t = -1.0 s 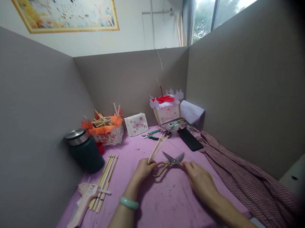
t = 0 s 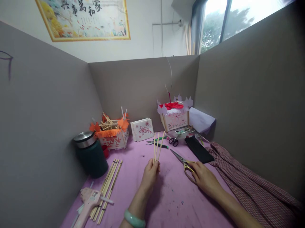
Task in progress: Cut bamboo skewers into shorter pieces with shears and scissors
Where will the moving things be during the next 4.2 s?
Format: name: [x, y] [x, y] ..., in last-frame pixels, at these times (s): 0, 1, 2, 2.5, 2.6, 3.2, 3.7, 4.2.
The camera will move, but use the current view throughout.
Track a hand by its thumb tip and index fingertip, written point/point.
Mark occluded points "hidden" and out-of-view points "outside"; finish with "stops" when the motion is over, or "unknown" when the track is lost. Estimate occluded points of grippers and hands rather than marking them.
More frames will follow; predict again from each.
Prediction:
bamboo skewer: [154, 149] [156, 157] [159, 157] [161, 159] [161, 157] [160, 156] stops
bamboo skewer: [157, 149] [159, 158] [164, 159] [164, 160] [163, 158] [162, 156] stops
bamboo skewer: [161, 148] [164, 159] [165, 159] [165, 160] [165, 158] [164, 156] stops
left hand: [158, 158]/[159, 164] [164, 163]/[167, 167] [170, 169]/[169, 172] [170, 172]/[171, 174] [169, 171]/[169, 172] [165, 169]/[166, 172] [164, 170]/[164, 169] [166, 168]/[167, 169]
right hand: [192, 171]/[187, 165] [160, 157]/[157, 157] [161, 158]/[159, 158] [160, 159]/[159, 162] stops

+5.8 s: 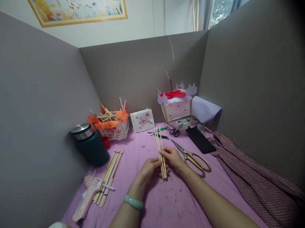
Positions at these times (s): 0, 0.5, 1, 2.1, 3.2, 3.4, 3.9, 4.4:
bamboo skewer: [161, 153] [161, 152] [161, 152] [166, 145] [157, 149] stops
bamboo skewer: [163, 153] [163, 152] [163, 152] [166, 160] [165, 158] stops
right hand: [160, 151]/[162, 155] [160, 150]/[162, 155] [160, 150]/[162, 155] [163, 145]/[162, 147] [159, 152]/[157, 152] [159, 153]/[158, 152] [160, 153]/[158, 152] [163, 157]/[165, 158]

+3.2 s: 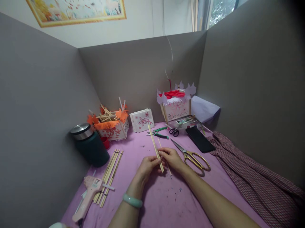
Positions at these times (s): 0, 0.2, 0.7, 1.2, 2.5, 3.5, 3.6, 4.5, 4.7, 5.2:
bamboo skewer: [155, 148] [155, 148] [155, 148] [156, 149] [158, 148] [157, 143] [156, 144] [160, 142] [166, 138] [169, 138]
bamboo skewer: [156, 148] [157, 148] [157, 148] [157, 148] [163, 146] [158, 143] [159, 143] [161, 142] [168, 139] [170, 139]
bamboo skewer: [165, 157] [165, 157] [165, 157] [165, 157] [171, 157] stops
left hand: [163, 159]/[164, 161] [163, 159]/[164, 162] [163, 159]/[164, 162] [161, 158]/[161, 159] [162, 157]/[166, 160] [162, 157]/[162, 153] unknown
right hand: [159, 152]/[157, 152] [159, 152]/[157, 152] [160, 153]/[158, 152] [163, 156]/[165, 157] [161, 148]/[163, 149] [158, 154]/[157, 153] [158, 155]/[156, 154] [159, 152]/[158, 154] [160, 150]/[160, 151] [162, 147]/[163, 149]

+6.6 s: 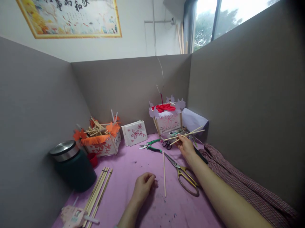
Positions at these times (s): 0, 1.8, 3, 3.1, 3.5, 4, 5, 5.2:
bamboo skewer: [183, 134] [178, 129] [170, 132] [170, 133] [170, 133] [173, 134] [141, 185] [134, 185]
bamboo skewer: [186, 136] [180, 126] [184, 125] [184, 125] [184, 125] [183, 124] [149, 168] [158, 156]
right hand: [177, 135]/[180, 136] [170, 129]/[172, 130] [182, 129]/[182, 126] [181, 129]/[181, 127] [182, 128]/[181, 128] [185, 130]/[185, 130] [158, 172]/[158, 167] [161, 166]/[161, 163]

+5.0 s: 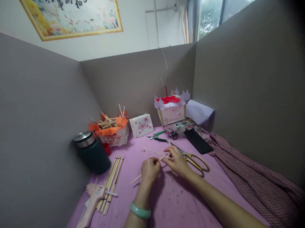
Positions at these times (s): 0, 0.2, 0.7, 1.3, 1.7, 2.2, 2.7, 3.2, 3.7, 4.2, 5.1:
green-handled shears: [157, 137] [157, 137] [157, 137] [157, 137] [156, 137] [158, 142] [158, 146] [166, 151] [164, 154] [161, 158] [161, 158]
bamboo skewer: [151, 168] [145, 167] [142, 167] [141, 166] [143, 165] [145, 157] [147, 158] [150, 159] [144, 155] [146, 153] [149, 157]
bamboo skewer: [157, 153] [163, 144] [151, 156] stops
bamboo skewer: [172, 166] [172, 166] [176, 167] [154, 169] stops
left hand: [159, 162]/[162, 161] [152, 161]/[155, 160] [150, 160]/[151, 158] [148, 158]/[150, 156] [149, 157]/[152, 156] [147, 152]/[149, 151] [150, 152]/[151, 155] [151, 152]/[153, 152] [146, 151]/[144, 151] [149, 151]/[148, 154] [152, 154]/[152, 157]
right hand: [165, 157]/[165, 153] [168, 152]/[168, 151] [176, 158]/[173, 156] [154, 155]/[154, 154] [158, 139]/[158, 139] [163, 140]/[163, 147] [160, 151]/[156, 149] [162, 158]/[156, 149] [165, 162]/[161, 152] [165, 166]/[160, 157] [164, 166]/[160, 155]

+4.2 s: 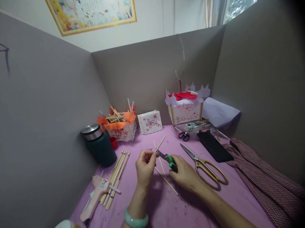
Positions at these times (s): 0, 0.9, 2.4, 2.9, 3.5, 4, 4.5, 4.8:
green-handled shears: [169, 160] [169, 160] [178, 153] [177, 152] [194, 151] [180, 153] [172, 161] [171, 163]
bamboo skewer: [152, 154] [156, 158] [151, 156] [162, 159] [177, 168] [155, 152] [154, 154] [154, 154]
left hand: [157, 152]/[155, 155] [160, 156]/[159, 159] [157, 152]/[159, 157] [171, 160]/[171, 156] [181, 165]/[185, 169] [157, 147]/[158, 150] [156, 151]/[154, 153] [156, 152]/[156, 154]
right hand: [172, 170]/[168, 159] [172, 170]/[168, 157] [178, 157]/[169, 156] [173, 155]/[166, 154] [185, 156]/[181, 141] [177, 161]/[175, 155] [174, 174]/[174, 168] [173, 177]/[170, 168]

